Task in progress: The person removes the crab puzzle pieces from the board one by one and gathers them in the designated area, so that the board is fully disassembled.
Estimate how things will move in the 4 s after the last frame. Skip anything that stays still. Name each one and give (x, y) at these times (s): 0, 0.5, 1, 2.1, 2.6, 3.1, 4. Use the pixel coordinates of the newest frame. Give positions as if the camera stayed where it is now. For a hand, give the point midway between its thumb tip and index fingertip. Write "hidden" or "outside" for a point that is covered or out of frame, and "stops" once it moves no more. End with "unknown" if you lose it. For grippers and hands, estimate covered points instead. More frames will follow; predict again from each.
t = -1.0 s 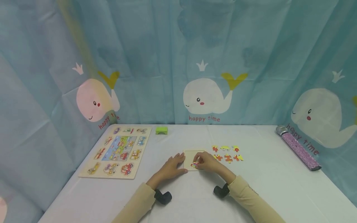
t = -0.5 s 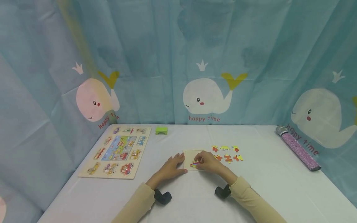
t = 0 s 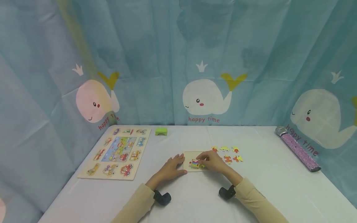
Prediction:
yellow jigsaw piece with purple and red markings: (195, 164) (223, 162) (231, 168) stops
right hand: (195, 163) (222, 161) (230, 168) (211, 163) (200, 165) (200, 166) (201, 164)

